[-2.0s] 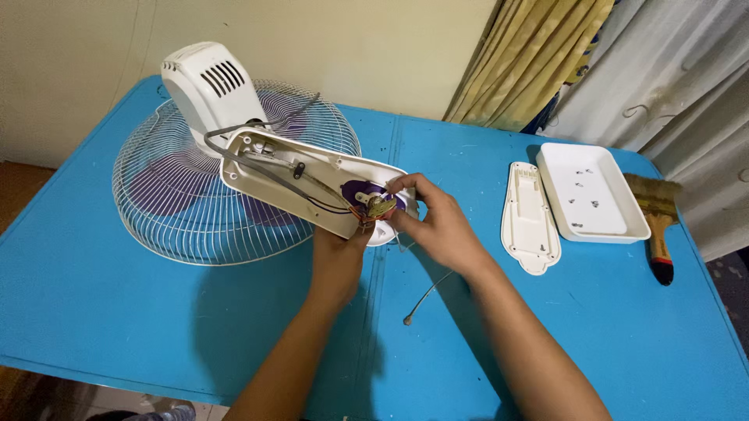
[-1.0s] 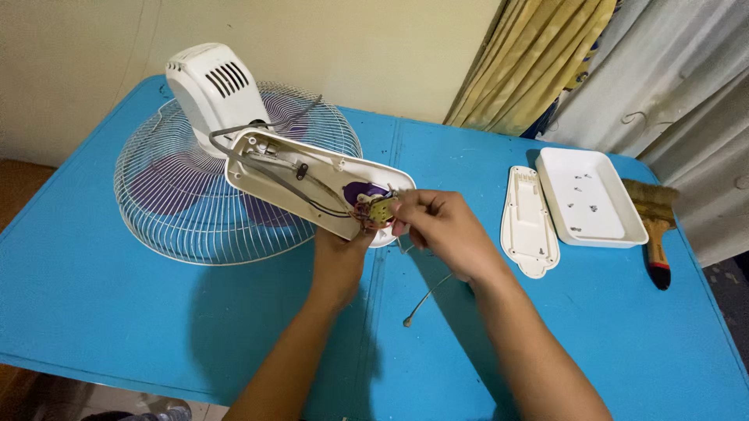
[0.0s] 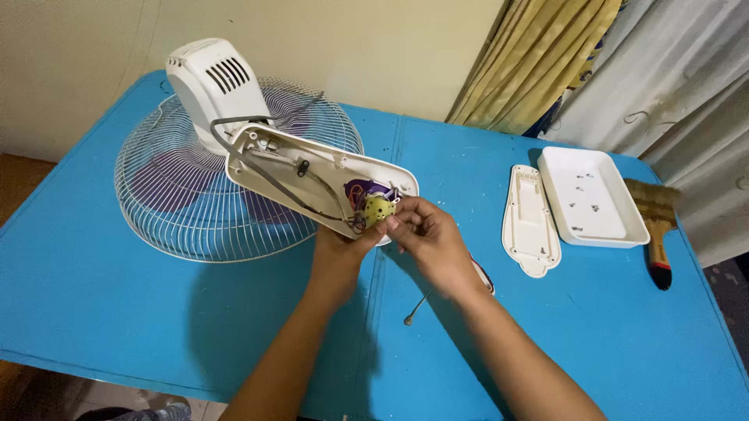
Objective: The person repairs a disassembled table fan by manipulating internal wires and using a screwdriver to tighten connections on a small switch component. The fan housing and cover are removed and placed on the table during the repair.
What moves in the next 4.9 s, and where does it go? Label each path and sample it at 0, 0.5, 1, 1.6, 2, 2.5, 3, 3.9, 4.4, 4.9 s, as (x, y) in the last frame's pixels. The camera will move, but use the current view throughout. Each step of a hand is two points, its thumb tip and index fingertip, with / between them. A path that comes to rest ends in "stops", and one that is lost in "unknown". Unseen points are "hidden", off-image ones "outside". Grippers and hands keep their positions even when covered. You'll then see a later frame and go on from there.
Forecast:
left hand: (384, 223)/(373, 203) (377, 218)/(368, 203) (377, 217)/(373, 207) (377, 215)/(374, 206) (378, 212)/(373, 203) (381, 213)/(374, 204) (377, 211)/(358, 194) (376, 214)/(345, 191) stops
right hand: (388, 221)/(387, 214) (386, 220)/(391, 221) (392, 206)/(390, 223) (395, 207)/(399, 220) (394, 205)/(400, 219) (395, 202)/(399, 212) (392, 202)/(400, 212) (399, 216)/(400, 197) (396, 223)/(401, 205) (398, 222)/(401, 198)

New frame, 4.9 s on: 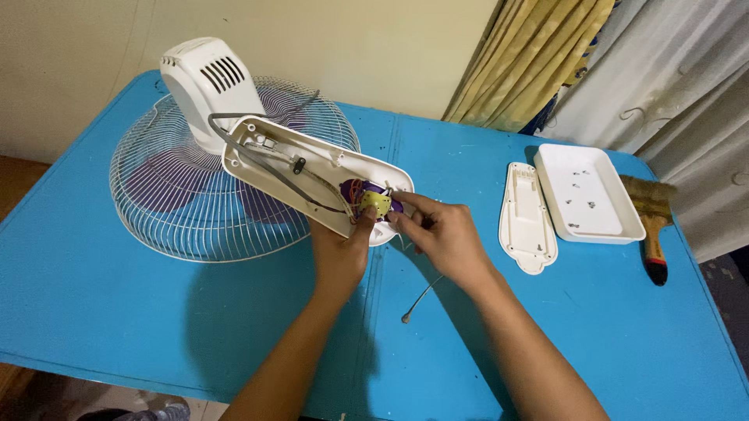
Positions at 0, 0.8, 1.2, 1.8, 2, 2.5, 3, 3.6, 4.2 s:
right hand: (394, 219)/(397, 195) (383, 226)/(384, 196) (383, 229)/(385, 198) (387, 224)/(383, 191) (385, 224)/(380, 193) (387, 224)/(383, 193) (386, 222)/(383, 191) (389, 226)/(400, 193) (387, 226)/(397, 192)

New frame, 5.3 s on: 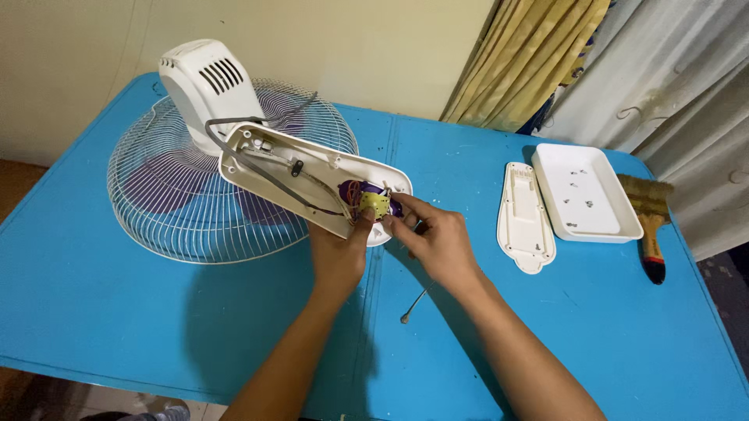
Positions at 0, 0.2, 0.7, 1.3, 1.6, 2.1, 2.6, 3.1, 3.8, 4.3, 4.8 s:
left hand: (369, 212)/(347, 195) (368, 211)/(342, 192) (369, 212)/(341, 195) (369, 213)/(348, 195) (376, 205)/(353, 186) (384, 208)/(349, 190) (378, 208)/(346, 189) stops
right hand: (389, 223)/(394, 197) (389, 222)/(396, 200) (398, 216)/(402, 195) (380, 223)/(382, 196) (435, 207)/(435, 200) (500, 246)/(498, 239) (426, 256)/(424, 253) (389, 205)/(387, 198) (371, 202)/(377, 198) (378, 198)/(380, 196) (434, 224)/(450, 224)

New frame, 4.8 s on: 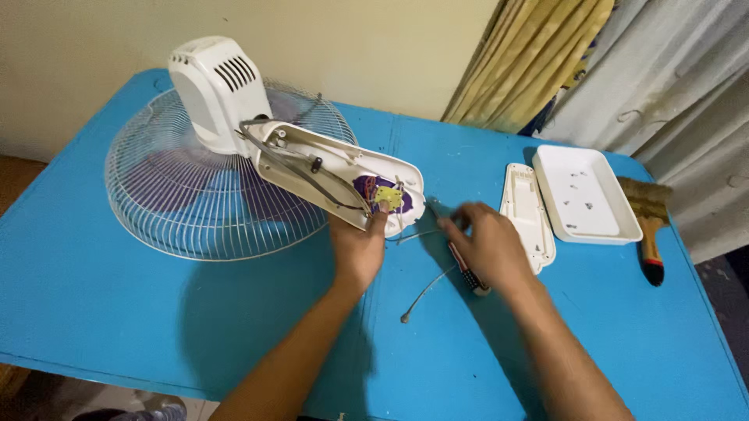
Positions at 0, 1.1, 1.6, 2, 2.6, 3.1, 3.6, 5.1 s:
right hand: (441, 223)/(456, 223) (391, 204)/(391, 198) (385, 207)/(384, 192) (385, 216)/(381, 196) (385, 210)/(382, 200) (386, 213)/(382, 195) (386, 211)/(381, 195) (469, 273)/(473, 250)

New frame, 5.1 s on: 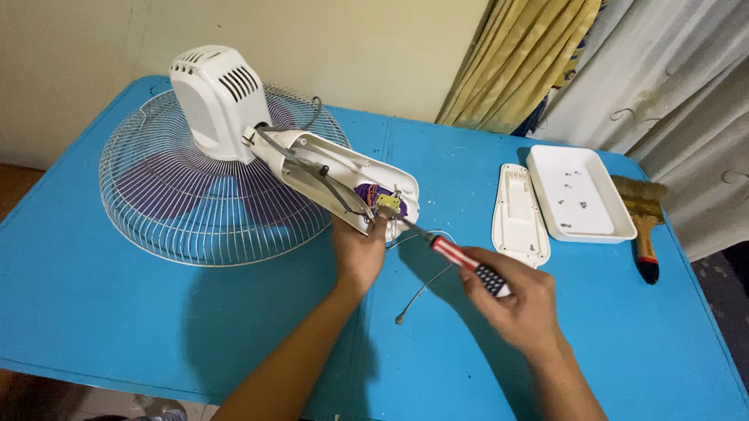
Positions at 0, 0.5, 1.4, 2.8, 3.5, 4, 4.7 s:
stars-and-stripes screwdriver: (452, 251) (440, 249) (441, 249) (427, 235) (424, 238) (428, 240) (427, 228)
right hand: (465, 272)/(470, 250) (456, 268)/(459, 248) (457, 267)/(460, 251) (442, 261)/(472, 231) (444, 268)/(455, 244) (452, 274)/(470, 254) (442, 248)/(475, 242)

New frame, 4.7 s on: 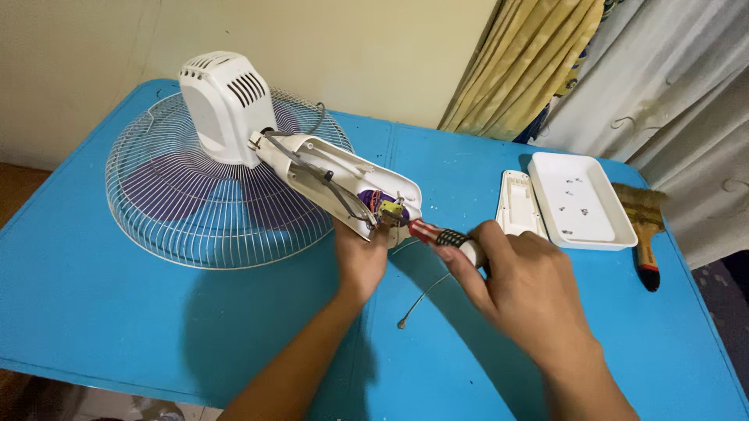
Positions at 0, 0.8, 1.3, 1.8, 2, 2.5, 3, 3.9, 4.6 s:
right hand: (444, 253)/(477, 247) (449, 268)/(456, 221) (450, 236)/(463, 192) (447, 268)/(471, 244) (449, 250)/(474, 256) (455, 252)/(474, 253) (456, 247)/(486, 252) (451, 252)/(468, 241) (440, 270)/(459, 232)

